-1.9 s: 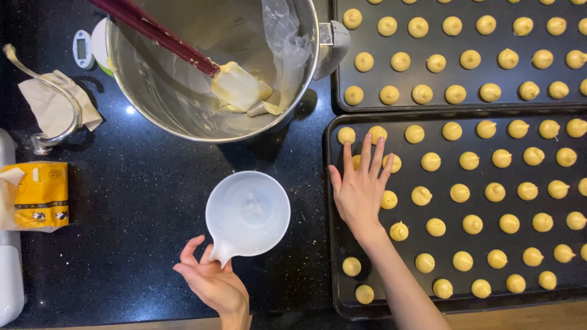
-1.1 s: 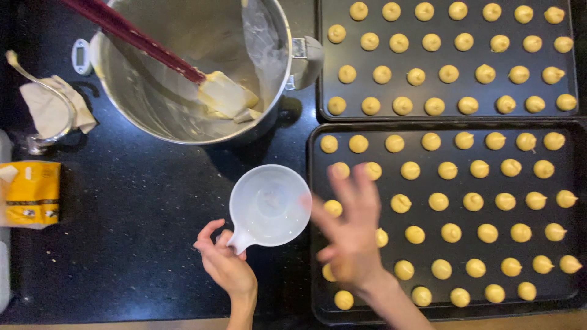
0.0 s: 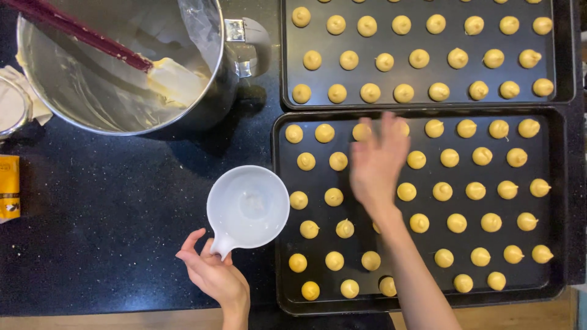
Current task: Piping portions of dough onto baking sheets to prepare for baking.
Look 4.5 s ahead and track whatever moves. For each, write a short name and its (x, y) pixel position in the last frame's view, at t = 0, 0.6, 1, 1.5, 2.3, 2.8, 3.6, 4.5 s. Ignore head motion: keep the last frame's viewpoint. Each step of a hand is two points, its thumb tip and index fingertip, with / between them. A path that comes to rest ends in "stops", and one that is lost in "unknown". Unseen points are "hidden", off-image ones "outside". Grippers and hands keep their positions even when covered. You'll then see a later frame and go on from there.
white plastic measuring cup: (248, 207) (270, 205) (333, 199) (337, 205) (343, 211) (364, 213) (399, 223) (461, 197)
left hand: (180, 255)/(200, 231) (200, 246)/(221, 223) (270, 224)/(283, 210) (283, 242)/(293, 224) (294, 247)/(303, 230) (315, 253)/(319, 228) (357, 264)/(353, 241) (416, 213)/(411, 204)
right hand: (354, 147)/(362, 123) (362, 148)/(368, 128) (345, 250)/(348, 206) (409, 144)/(411, 124) (450, 142)/(455, 124) (497, 145)/(501, 128) (520, 143)/(525, 127) outside

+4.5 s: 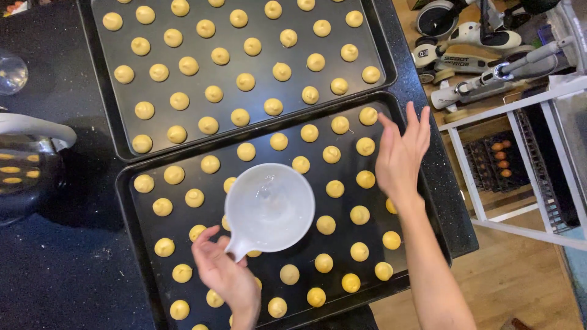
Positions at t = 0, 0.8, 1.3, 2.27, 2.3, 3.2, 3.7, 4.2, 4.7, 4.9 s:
white plastic measuring cup: (270, 208) (231, 218) (238, 213) (230, 218) (231, 220) (220, 240) (226, 244) (227, 265) (133, 299) (108, 306)
left hand: (206, 242)/(220, 229) (168, 264)/(187, 247) (171, 260)/(193, 241) (164, 273)/(186, 250) (164, 274)/(186, 251) (154, 302)/(176, 273) (154, 306)/(176, 279) (165, 305)/(173, 289) outside outside
right hand: (387, 130)/(380, 116) (374, 125)/(381, 110) (360, 168)/(362, 145) (354, 174)/(360, 150) (352, 174)/(359, 150) (326, 169)/(326, 147) (331, 207)/(322, 178) (209, 321)/(235, 274) (293, 188)/(293, 166) (292, 186)/(293, 164)

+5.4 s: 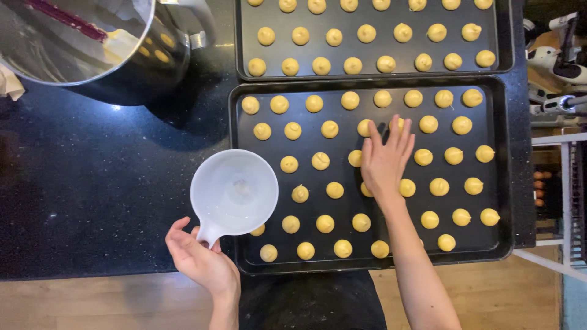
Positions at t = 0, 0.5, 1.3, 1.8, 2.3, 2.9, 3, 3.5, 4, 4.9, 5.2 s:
white plastic measuring cup: (234, 192) (205, 196) (154, 187) (138, 181) (170, 189) (130, 192) (125, 192) (126, 191) (128, 194) (133, 213) (152, 219)
left hand: (172, 233)/(189, 220) (141, 238)/(161, 224) (81, 225)/(108, 212) (65, 217)/(91, 205) (107, 210)/(116, 201) (62, 223)/(83, 213) (57, 225)/(78, 215) (55, 223)/(79, 213) (58, 224)/(80, 214) (60, 249)/(86, 233) (79, 261)/(102, 244)
right hand: (367, 141)/(372, 122) (325, 141)/(331, 123) (275, 143)/(279, 122) (278, 140)/(288, 124) (130, 232)/(152, 202) (238, 148)/(238, 125) (239, 148)/(240, 127) (241, 150)/(252, 130) (240, 165)/(250, 138) (268, 190)/(278, 171) (271, 192)/(280, 169)

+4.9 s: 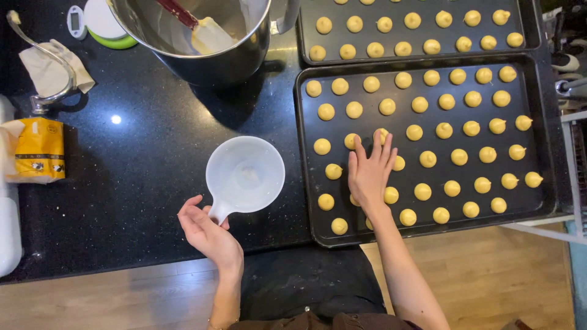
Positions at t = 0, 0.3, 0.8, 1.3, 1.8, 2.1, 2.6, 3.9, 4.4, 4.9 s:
white plastic measuring cup: (245, 175) (267, 179) (333, 184) (339, 190) (317, 196) (315, 188) (306, 176) (385, 173) (428, 175) (409, 180)
left hand: (190, 208)/(203, 196) (213, 215)/(223, 203) (283, 210)/(284, 203) (292, 222)/(295, 213) (272, 233)/(275, 222) (268, 222)/(274, 212) (255, 203)/(261, 195) (337, 192)/(338, 187) (388, 194)/(385, 189) (376, 211)/(372, 204)
right hand: (352, 155)/(357, 138) (356, 156)/(362, 134) (368, 225)/(358, 188) (416, 140)/(405, 128) (394, 143)/(393, 128) (397, 151)/(401, 133) (384, 152)/(391, 130) (510, 161)/(517, 128) (509, 137)/(494, 124) (470, 135)/(466, 121)

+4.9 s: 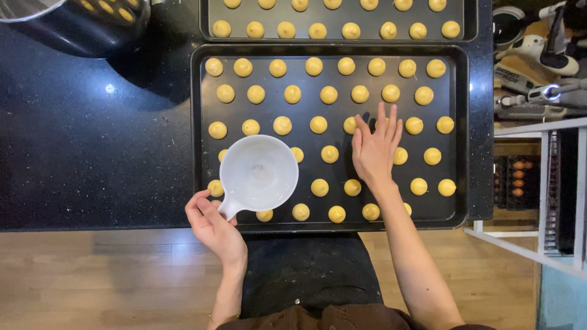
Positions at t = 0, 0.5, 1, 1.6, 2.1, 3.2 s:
white plastic measuring cup: (259, 173) (251, 171) (231, 153) (300, 154) (390, 180) (366, 186)
left hand: (202, 201)/(210, 193) (188, 199)/(201, 190) (162, 171)/(180, 165) (242, 179)/(251, 171) (341, 204)/(342, 197) (324, 221)/(324, 211)
right hand: (357, 132)/(358, 117) (348, 135)/(351, 114) (384, 135)/(393, 118) (429, 140)/(427, 117) (492, 154)/(488, 125) (470, 140)/(466, 124)

